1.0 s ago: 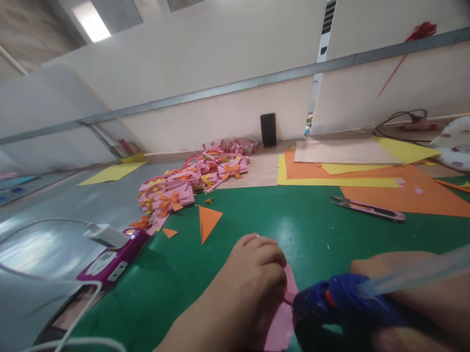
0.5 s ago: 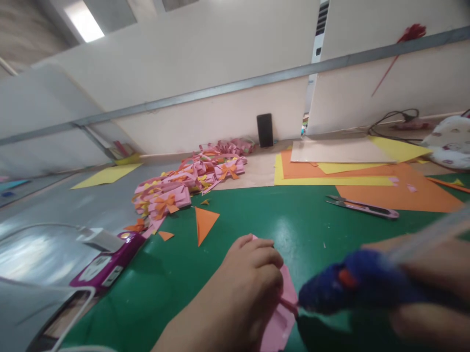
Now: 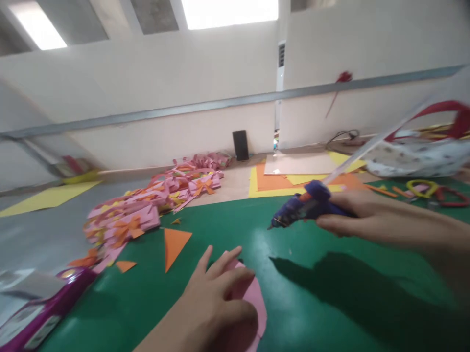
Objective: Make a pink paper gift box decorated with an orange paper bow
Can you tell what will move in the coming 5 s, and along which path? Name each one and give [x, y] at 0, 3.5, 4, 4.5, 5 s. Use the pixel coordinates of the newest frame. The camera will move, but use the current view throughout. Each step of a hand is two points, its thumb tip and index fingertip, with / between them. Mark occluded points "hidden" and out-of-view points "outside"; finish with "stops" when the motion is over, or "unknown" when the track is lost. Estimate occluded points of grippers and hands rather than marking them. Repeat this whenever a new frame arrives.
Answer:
pink folded paper box: [250, 305] [194, 233] [192, 234] [199, 230] [205, 226]
blue hot glue gun: [312, 204] [419, 254] stops
left hand: [247, 304]/[255, 317] [195, 235]/[186, 219] [193, 235]/[181, 223] unknown

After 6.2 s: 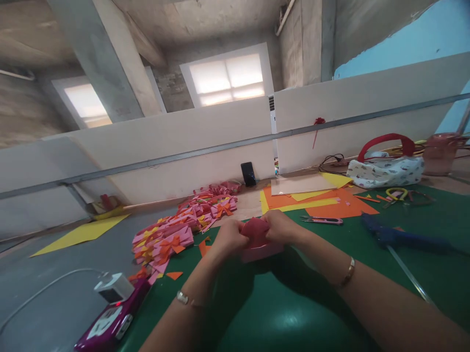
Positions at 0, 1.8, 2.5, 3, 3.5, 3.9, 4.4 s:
pink folded paper box: [259, 239] [250, 238] [253, 231] [253, 228] [254, 230] stops
left hand: [250, 246]/[252, 246] [246, 240]/[247, 234] [250, 233]/[249, 231] [247, 234]/[247, 220] [238, 227]/[246, 226] [247, 232]/[245, 241] [243, 227]/[241, 237]
right hand: [267, 240]/[267, 240] [254, 234]/[257, 235] [255, 226]/[258, 228] [260, 228]/[255, 224] [262, 226]/[255, 223] [262, 227]/[252, 222] [258, 216]/[256, 221]

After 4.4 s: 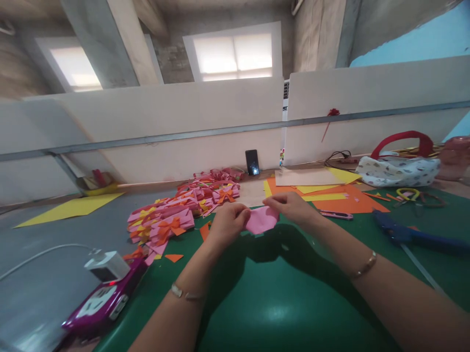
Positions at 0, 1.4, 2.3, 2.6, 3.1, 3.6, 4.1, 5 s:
pink folded paper box: [261, 220] [262, 219] [261, 218] [261, 245] [260, 243] [260, 243] [260, 246] [263, 246]
left hand: [251, 213]/[249, 223] [250, 207]/[249, 209] unknown
right hand: [268, 203]/[265, 208] [267, 202]/[265, 204] [270, 213]/[271, 219] [270, 233]/[272, 236] [270, 232]/[270, 235] [272, 230]/[265, 232] [271, 232]/[266, 235] [263, 236]/[267, 240]

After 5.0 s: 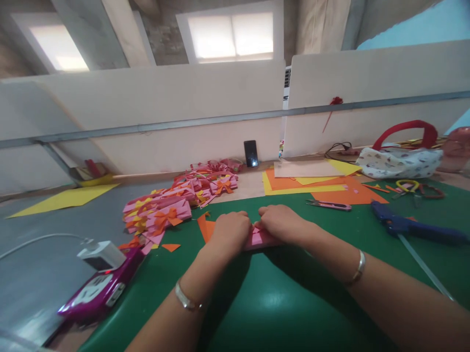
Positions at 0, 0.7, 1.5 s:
left hand: [247, 229]/[247, 233] [244, 235]/[247, 238] [253, 253]/[254, 213]
right hand: [260, 227]/[265, 231] [267, 227]/[270, 230] [273, 212]/[264, 215]

